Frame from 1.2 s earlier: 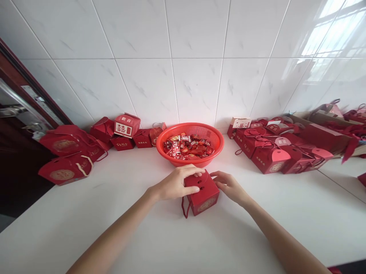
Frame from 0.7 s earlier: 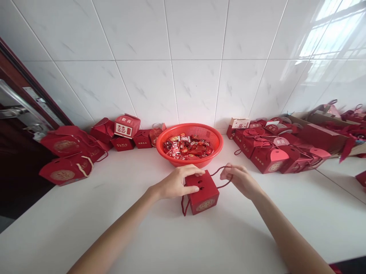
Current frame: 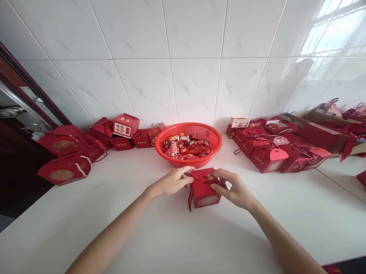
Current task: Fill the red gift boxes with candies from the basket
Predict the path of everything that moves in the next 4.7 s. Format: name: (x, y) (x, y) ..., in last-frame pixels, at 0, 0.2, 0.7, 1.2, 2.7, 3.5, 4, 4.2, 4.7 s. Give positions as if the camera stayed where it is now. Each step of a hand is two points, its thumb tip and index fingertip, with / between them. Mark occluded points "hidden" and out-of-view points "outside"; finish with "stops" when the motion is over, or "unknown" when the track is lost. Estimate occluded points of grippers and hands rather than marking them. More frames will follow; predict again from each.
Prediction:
left hand: (193, 177)/(196, 169) (192, 177)/(194, 171) (190, 184)/(192, 186) (193, 176)/(187, 181) (192, 169)/(191, 154) (200, 176)/(197, 170) (200, 180)/(200, 179) (200, 181)/(201, 181) (201, 183)/(202, 179)
right hand: (212, 184)/(210, 183) (212, 184)/(209, 183) (211, 183)/(213, 191) (211, 183)/(212, 190) (190, 158)/(200, 164) (192, 167)/(197, 164) (204, 170)/(209, 170) (199, 173)/(202, 176) (199, 174)/(199, 177)

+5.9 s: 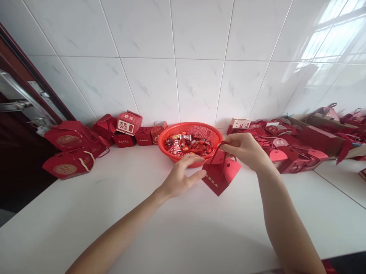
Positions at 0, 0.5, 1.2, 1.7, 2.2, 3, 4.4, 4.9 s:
red gift box with round gold emblem: (221, 174) (225, 166) (225, 173) (242, 170) (243, 166) (359, 199) (328, 174) (320, 173)
left hand: (207, 172)/(206, 160) (223, 179)/(208, 149) (222, 188)/(207, 149) (218, 190)/(219, 174) outside outside outside outside
right hand: (218, 148)/(222, 152) (215, 143)/(224, 149) (223, 151)/(233, 152) (240, 150)/(250, 151) (246, 145)/(255, 148) (359, 172)/outside (328, 173)/(331, 172) (321, 161)/(325, 156)

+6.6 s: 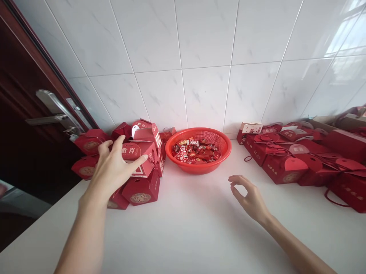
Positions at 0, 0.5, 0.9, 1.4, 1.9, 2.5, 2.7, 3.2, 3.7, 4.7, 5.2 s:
red gift box with white label: (140, 158) (215, 186) (218, 189) (218, 202) (218, 202) (219, 203) (219, 205) (213, 198) stops
left hand: (147, 155)/(130, 130) (206, 201)/(214, 166) (219, 206)/(212, 187) (214, 196)/(210, 200) (214, 223)/(218, 185) (216, 223)/(231, 201) (216, 232)/(231, 208) (209, 212)/(207, 181) (189, 151)/(194, 152) (222, 145)/(219, 144) (182, 161)/(187, 160)
right hand: (233, 185)/(228, 182) (239, 192)/(225, 168) (230, 179)/(223, 170) (231, 179)/(231, 172) (215, 190)/(213, 189) (229, 194)/(209, 181) (232, 198)/(206, 177) (231, 202)/(208, 167) (224, 164)/(215, 156) (217, 151)/(216, 145) (218, 151)/(216, 149)

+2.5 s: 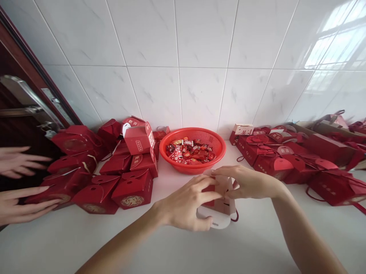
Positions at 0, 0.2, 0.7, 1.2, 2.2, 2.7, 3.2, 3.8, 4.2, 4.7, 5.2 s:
red gift box with white label: (216, 204) (216, 206) (210, 199) stops
red candy packet with white dots: hidden hidden hidden hidden (218, 147) (218, 151) (218, 152) (215, 156) (216, 156) (220, 155) (222, 158)
red and gold candy packet: hidden hidden hidden hidden hidden hidden hidden (205, 147) (207, 149) (212, 148) (214, 147)
left hand: (213, 224)/(227, 202) (213, 233)/(227, 209) (206, 214)/(203, 182) (185, 152)/(189, 152) (219, 146)/(216, 145) (177, 162)/(181, 161) (180, 158)/(178, 153) (212, 144)/(207, 145) (213, 145)/(211, 145) (175, 163)/(177, 161) (185, 156)/(181, 157)
right hand: (226, 194)/(206, 182) (228, 198)/(203, 178) (227, 203)/(204, 168) (222, 166)/(212, 157) (215, 152)/(213, 146) (215, 152)/(213, 150) (216, 152)/(214, 151) (213, 152)/(209, 149) (213, 152)/(209, 149) (216, 151)/(214, 150) (217, 151)/(217, 152)

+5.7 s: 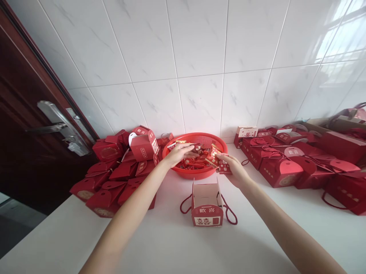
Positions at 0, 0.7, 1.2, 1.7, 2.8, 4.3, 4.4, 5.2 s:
red candy packet with white dots: (223, 164) (224, 161) (227, 160) (227, 160) (228, 160) (228, 149) (230, 148) (238, 146)
dark red candy packet with white patch: (192, 149) (213, 155) (217, 154) (218, 154) (218, 154) (214, 144) (216, 143) (221, 142)
small orange-red candy: hidden hidden hidden hidden (206, 143) (195, 150) (196, 149) (199, 176)
left hand: (196, 148)/(199, 148) (215, 162)/(216, 152) (186, 141)/(188, 139) (200, 155)/(203, 154) (206, 139)/(206, 144) (197, 154)/(194, 146) (200, 156)/(196, 145) (197, 177)/(206, 170)
right hand: (214, 155)/(216, 157) (213, 157)/(215, 154) (216, 155)/(219, 153) (217, 155)/(218, 152) (218, 154)/(220, 153) (214, 145)/(213, 139) (215, 145)/(214, 138) (220, 145)/(222, 141)

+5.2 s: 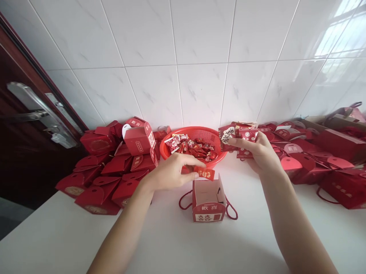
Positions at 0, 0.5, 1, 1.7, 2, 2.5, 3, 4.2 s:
red gift box with white label: (208, 202) (208, 202) (208, 202) (208, 202) (208, 202) (206, 196) (207, 191) (207, 191)
red candy packet with white dots: (247, 142) (232, 146) (229, 148) (239, 143) (233, 146) (232, 147) (224, 148) (230, 146)
red and gold candy packet: hidden hidden (219, 142) (222, 141) (223, 141) (223, 140) (216, 142) (206, 151)
dark red candy packet with white patch: (228, 137) (213, 145) (209, 166) (212, 157) (212, 165) (214, 162) hidden hidden
small orange-red candy: (205, 174) (208, 197) (208, 197) (208, 197) (208, 197) hidden hidden hidden
left hand: (200, 174)/(209, 166) (210, 157)/(211, 151) (209, 156)/(205, 167) (205, 157)/(199, 168) (204, 167)/(195, 176) (193, 170)/(196, 168) (202, 156)/(202, 158) (198, 143)/(193, 157)
right hand: (226, 140)/(229, 135) (215, 151)/(216, 144) (212, 154)/(217, 148) (220, 147)/(225, 141) (217, 154)/(219, 147) (218, 153)/(219, 146) (209, 153)/(210, 150) (215, 146)/(220, 148)

